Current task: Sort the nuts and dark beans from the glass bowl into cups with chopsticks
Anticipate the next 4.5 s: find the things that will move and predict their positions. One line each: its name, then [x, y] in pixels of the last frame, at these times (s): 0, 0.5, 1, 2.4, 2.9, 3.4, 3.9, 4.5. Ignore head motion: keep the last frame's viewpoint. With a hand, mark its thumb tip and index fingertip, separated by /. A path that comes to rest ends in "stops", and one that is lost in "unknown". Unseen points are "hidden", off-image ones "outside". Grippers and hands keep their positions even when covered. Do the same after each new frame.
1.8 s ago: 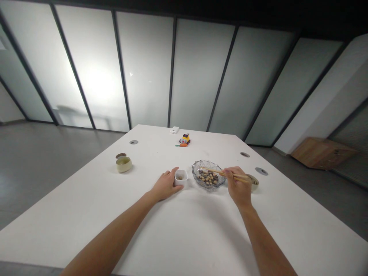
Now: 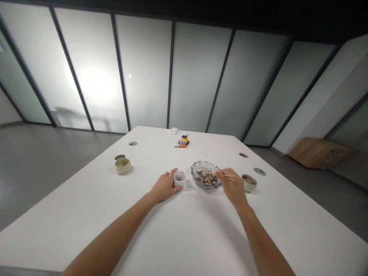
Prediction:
right hand: [218, 172]/[216, 176] [216, 173]/[214, 177] [216, 173]/[214, 177] [225, 169]/[224, 176] [222, 170]/[220, 176] [219, 171]/[219, 177] [220, 171]/[221, 179] [222, 170]/[221, 179]

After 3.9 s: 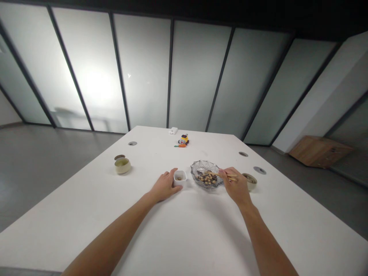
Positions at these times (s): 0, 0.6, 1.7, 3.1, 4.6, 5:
right hand: [220, 170]/[221, 178] [222, 169]/[221, 178] [222, 167]/[217, 172] [219, 169]/[217, 176] [218, 172]/[215, 175] [222, 169]/[217, 172]

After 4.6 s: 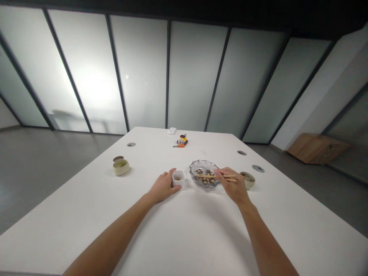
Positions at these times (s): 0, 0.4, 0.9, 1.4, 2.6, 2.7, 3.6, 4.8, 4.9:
wooden chopsticks: [217, 177] [221, 174] [214, 176] [220, 176] [216, 175] [216, 175] [218, 176] [220, 172] [223, 172]
right hand: [216, 172]/[213, 175] [220, 169]/[215, 171] [214, 170]/[211, 174] [216, 169]/[214, 171] [212, 172]/[211, 177] [213, 172]/[212, 177] [213, 171]/[213, 176] [221, 166]/[218, 171] [223, 165]/[219, 169]

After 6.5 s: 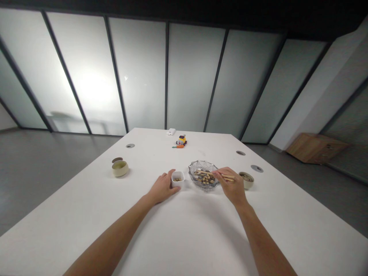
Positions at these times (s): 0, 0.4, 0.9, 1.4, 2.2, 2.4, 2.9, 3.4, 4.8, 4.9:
wooden chopsticks: [219, 176] [216, 176] [217, 176] [217, 176] [227, 174] [224, 170] [217, 165] [220, 171] stops
right hand: [214, 172]/[213, 176] [211, 172]/[210, 176] [214, 171]/[213, 173] [214, 171]/[213, 175] [230, 165]/[225, 167] [225, 159]/[223, 161] [214, 157]/[213, 162] [218, 163]/[216, 168] stops

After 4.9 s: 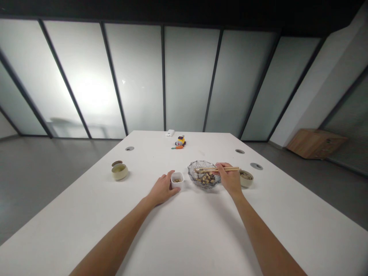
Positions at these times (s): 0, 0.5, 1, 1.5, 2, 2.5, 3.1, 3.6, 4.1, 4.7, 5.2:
wooden chopsticks: [218, 170] [209, 170] [221, 169] [217, 170] [220, 170] [218, 170] [216, 171] [217, 171] [219, 169] [211, 172] [222, 170]
right hand: [215, 162]/[215, 167] [212, 162]/[210, 168] [219, 161]/[218, 167] [212, 165]/[212, 170] [216, 163]/[214, 169] [213, 165]/[212, 169] [212, 167]/[212, 171] [212, 167]/[213, 171] [216, 163]/[215, 169] [209, 165]/[207, 171] [218, 165]/[219, 172]

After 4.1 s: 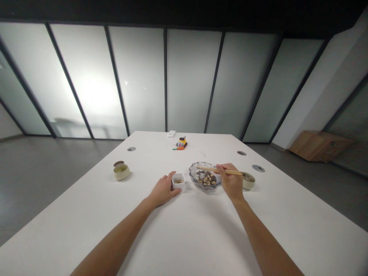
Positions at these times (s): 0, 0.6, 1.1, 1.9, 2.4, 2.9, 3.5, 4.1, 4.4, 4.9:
wooden chopsticks: [221, 171] [213, 173] [223, 172] [222, 171] [214, 174] [222, 174] [219, 176] [222, 173] [213, 176] [207, 178]
right hand: [218, 165]/[217, 171] [211, 167]/[209, 173] [220, 167]/[221, 173] [219, 166]/[219, 173] [215, 167]/[211, 174] [217, 168]/[217, 175] [214, 170]/[216, 178] [221, 166]/[218, 174] [212, 170]/[209, 176] [206, 173]/[203, 180]

